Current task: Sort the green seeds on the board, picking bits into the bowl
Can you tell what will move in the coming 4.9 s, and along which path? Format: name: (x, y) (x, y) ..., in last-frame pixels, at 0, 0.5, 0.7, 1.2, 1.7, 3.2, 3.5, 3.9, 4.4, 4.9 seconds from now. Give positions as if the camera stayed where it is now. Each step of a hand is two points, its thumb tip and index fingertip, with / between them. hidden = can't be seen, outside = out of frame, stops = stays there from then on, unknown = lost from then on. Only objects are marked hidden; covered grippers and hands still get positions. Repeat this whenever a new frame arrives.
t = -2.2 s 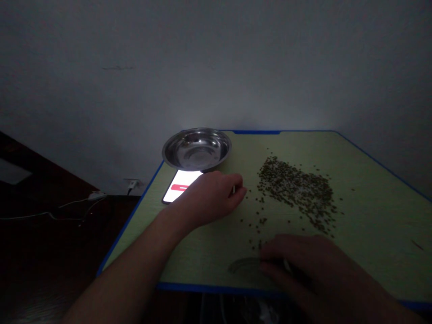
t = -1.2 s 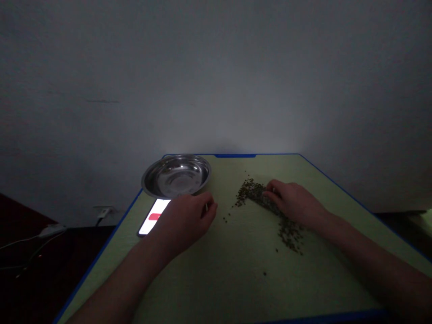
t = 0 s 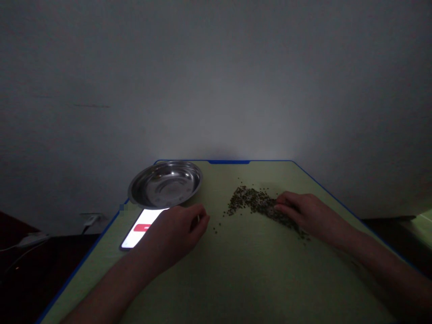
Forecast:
clear plastic protractor: (278, 215) (254, 248) (271, 223) (219, 220) (261, 205) (284, 180) (269, 179) (263, 188) (262, 196) (262, 216)
pile of green seeds: (263, 204) (263, 206) (255, 203) (272, 209) (269, 212) (267, 208) (267, 208) (267, 208) (267, 210) (261, 218)
left hand: (206, 219)/(200, 228) (204, 217)/(200, 228) (205, 218)/(200, 228) (204, 217)/(198, 229) (206, 220)/(200, 231) (207, 223)/(199, 235) (205, 224)/(198, 236) (206, 226)/(200, 238) (208, 226)/(200, 236) (210, 227)/(200, 239)
right hand: (277, 208)/(279, 214) (257, 239)/(257, 245) (267, 212)/(272, 222) (219, 211)/(221, 215) (259, 191)/(263, 199) (283, 179)/(281, 175) (267, 176)/(266, 173) (258, 188)/(255, 185) (258, 192)/(256, 191) (260, 207)/(250, 208)

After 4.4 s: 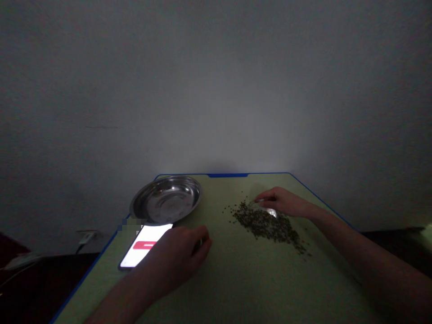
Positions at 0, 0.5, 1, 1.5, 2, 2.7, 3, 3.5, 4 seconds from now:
clear plastic protractor: (262, 210) (262, 230) (260, 255) (313, 252) (318, 276) (304, 307) (296, 308) (295, 311) (310, 319)
pile of green seeds: (267, 224) (262, 233) (256, 244) (261, 249) stops
left hand: (208, 242)/(201, 253) (210, 243)/(200, 255) (211, 244)/(201, 256) (211, 244)/(203, 255) (213, 245)/(203, 256) stops
right hand: (258, 205)/(256, 204) (260, 221)/(250, 222) (261, 249)/(246, 248) (308, 245)/(295, 240) (317, 264)/(302, 260) (301, 288)/(285, 282) (295, 288)/(277, 282) (294, 290)/(279, 287) (309, 304)/(294, 291)

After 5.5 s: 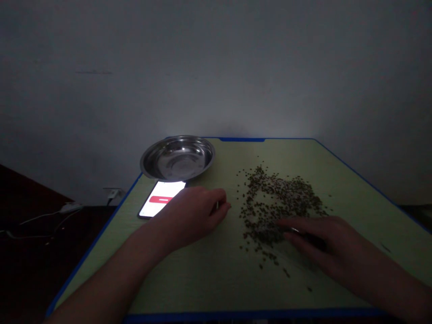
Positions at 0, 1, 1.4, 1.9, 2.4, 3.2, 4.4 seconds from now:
clear plastic protractor: (287, 243) (272, 236) (259, 231) (265, 259) (311, 265) (258, 288) (303, 293)
pile of green seeds: (277, 204) (274, 199) (277, 193) (279, 204) stops
right hand: (287, 233)/(269, 227) (274, 226)/(259, 223) (259, 219)/(251, 223) (265, 245)/(252, 247) (311, 254)/(294, 245) (256, 271)/(250, 289) (297, 272)/(283, 273)

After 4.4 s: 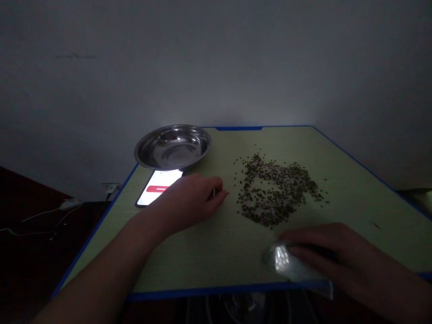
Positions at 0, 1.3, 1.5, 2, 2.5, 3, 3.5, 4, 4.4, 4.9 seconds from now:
clear plastic protractor: (297, 268) (270, 173) (273, 154) (253, 145) (227, 167) (233, 204) (275, 204) (272, 220) (258, 223) (248, 246)
pile of green seeds: (275, 191) (272, 176) (279, 178) (279, 178) (271, 181) (270, 186) (273, 176) (282, 178) stops
left hand: (225, 194)/(214, 202) (220, 192)/(211, 202) (218, 191)/(209, 201) (216, 190)/(208, 201) (217, 177)/(213, 187) (216, 176)/(213, 186) (220, 177)/(214, 186) stops
right hand: (291, 250)/(279, 252) (273, 168)/(267, 171) (275, 145)/(274, 152) (251, 144)/(251, 141) (223, 164)/(226, 164) (231, 197)/(224, 202) (278, 191)/(273, 198) (276, 210)/(270, 214) (259, 213)/(255, 218) (246, 232)/(242, 240)

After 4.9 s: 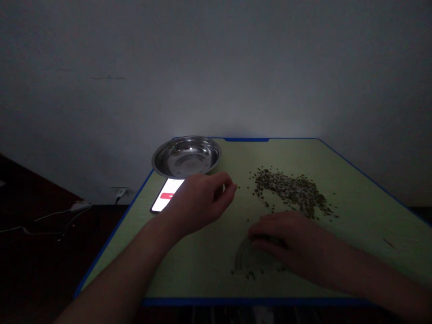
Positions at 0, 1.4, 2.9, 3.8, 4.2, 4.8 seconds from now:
clear plastic protractor: (258, 257) (275, 247) (264, 281) (277, 284) (333, 252) (260, 233)
right hand: (256, 241)/(251, 249) (272, 235)/(264, 239) (262, 267)/(251, 268) (284, 279)/(267, 278) (333, 240)/(320, 242) (266, 227)/(262, 232)

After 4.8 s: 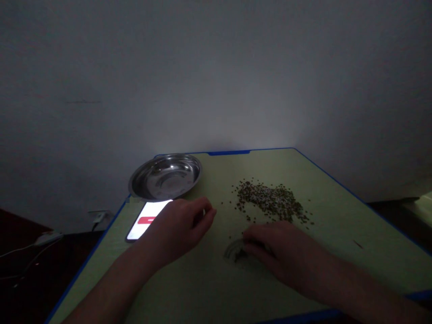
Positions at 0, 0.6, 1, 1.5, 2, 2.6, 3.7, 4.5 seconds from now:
clear plastic protractor: (243, 252) (269, 191) (256, 200) (295, 233) (317, 260) (273, 254) (220, 258) (187, 311)
pile of green seeds: (271, 201) (271, 200) (265, 208) (262, 214) (265, 213) (263, 213) stops
left hand: (211, 213)/(207, 221) (213, 214)/(208, 224) (214, 215)/(207, 224) (213, 211)/(207, 220) (213, 210)/(208, 218) (213, 211)/(207, 219) (213, 212)/(207, 221) (204, 205)/(201, 212)
right hand: (248, 244)/(246, 251) (268, 181)/(267, 185) (258, 192)/(258, 198) (290, 224)/(288, 228) (310, 242)/(309, 249) (267, 242)/(266, 249) (220, 245)/(221, 253) (181, 292)/(184, 304)

